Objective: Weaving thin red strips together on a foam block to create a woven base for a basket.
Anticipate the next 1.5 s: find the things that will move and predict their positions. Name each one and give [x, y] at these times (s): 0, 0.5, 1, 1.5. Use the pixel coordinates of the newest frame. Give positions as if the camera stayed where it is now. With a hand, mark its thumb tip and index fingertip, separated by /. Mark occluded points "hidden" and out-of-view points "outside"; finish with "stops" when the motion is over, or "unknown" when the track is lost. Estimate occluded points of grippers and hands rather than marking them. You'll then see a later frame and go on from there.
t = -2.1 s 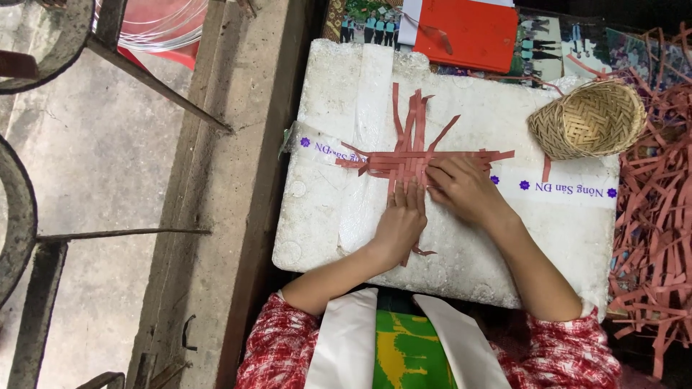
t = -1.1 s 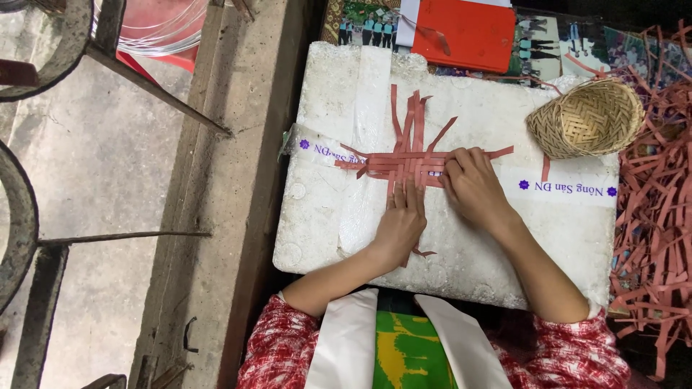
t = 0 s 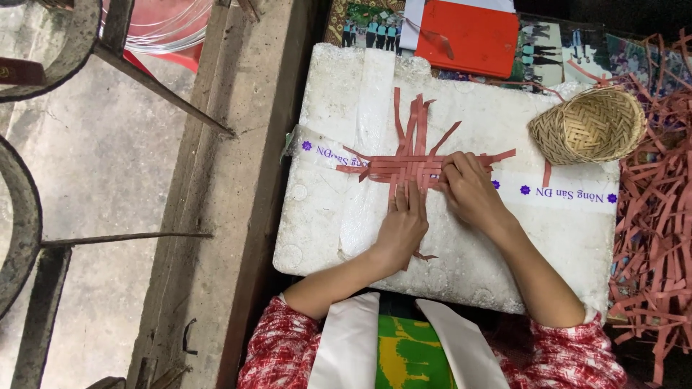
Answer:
right hand: [443, 184]/[446, 184] [435, 175]/[436, 169] [431, 177]/[433, 173] [422, 175]/[423, 168]

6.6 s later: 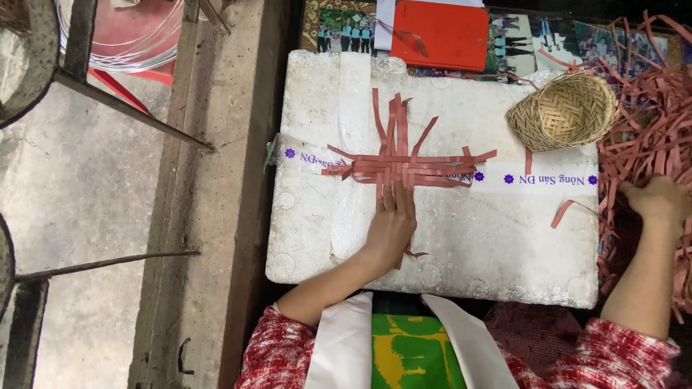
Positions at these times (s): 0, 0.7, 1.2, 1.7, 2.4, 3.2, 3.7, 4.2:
thin red strip: hidden hidden hidden [572, 193] [453, 208] [476, 89] [419, 77] [417, 75]

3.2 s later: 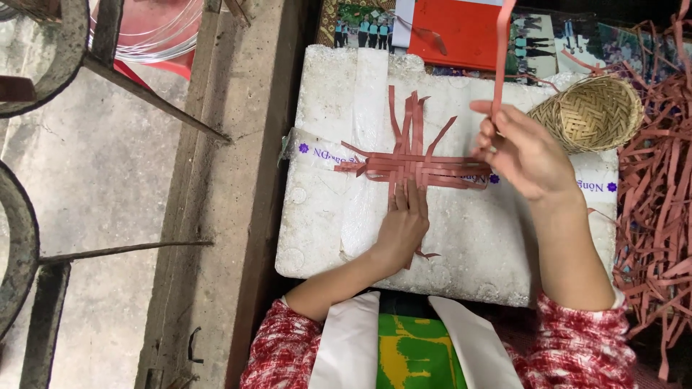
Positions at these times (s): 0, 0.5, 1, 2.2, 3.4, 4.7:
thin red strip: [498, 86] [438, 74] [436, 71] [418, 96] [409, 99] [414, 108]
right hand: [496, 118]/[476, 110] [441, 83]/[434, 87] [438, 76]/[432, 84] [427, 106]/[418, 104] [413, 103]/[404, 98] [433, 107]/[423, 110]

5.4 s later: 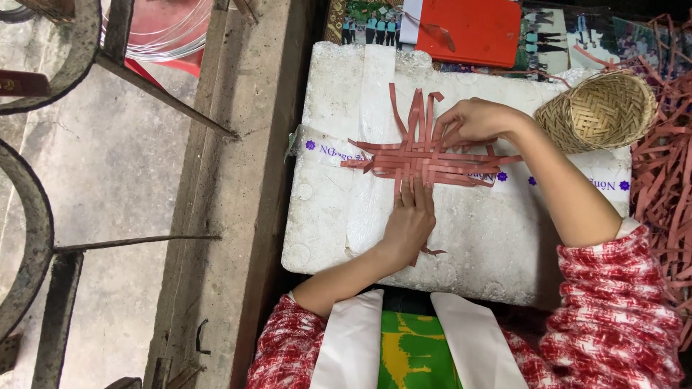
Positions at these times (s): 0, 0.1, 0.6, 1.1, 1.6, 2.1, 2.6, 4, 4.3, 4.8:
left hand: [417, 211]/[426, 188] [417, 211]/[426, 188] [416, 210]/[426, 188] [416, 210]/[426, 187] [417, 211]/[427, 189] [416, 212]/[427, 188] [417, 216]/[428, 188] [419, 213]/[428, 188] [425, 213]/[427, 186] [432, 212]/[424, 181]
right hand: [446, 146]/[436, 143] [445, 148]/[437, 146] [444, 152]/[432, 148] [442, 152]/[430, 141] [477, 144]/[475, 138] [422, 156]/[419, 147] [422, 156]/[419, 146] [428, 161]/[418, 152] stops

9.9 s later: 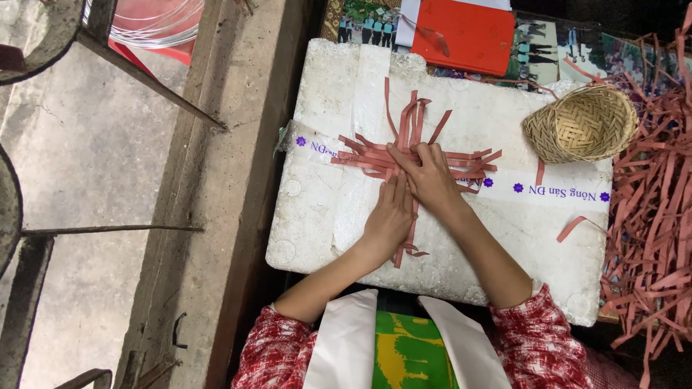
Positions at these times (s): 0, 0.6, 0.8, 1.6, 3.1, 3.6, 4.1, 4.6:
left hand: [415, 215]/[407, 185] [414, 214]/[405, 193] [413, 216]/[404, 194] [412, 217]/[404, 195] [413, 215]/[406, 190] [410, 202]/[404, 182] [405, 189]/[410, 148] [404, 189]/[417, 148]
right hand: [404, 170]/[391, 150] [406, 170]/[391, 155] [408, 169]/[391, 150] [408, 172]/[390, 149] [408, 173]/[393, 149] [409, 172]/[394, 150] [410, 172]/[401, 156] [430, 181]/[431, 156]

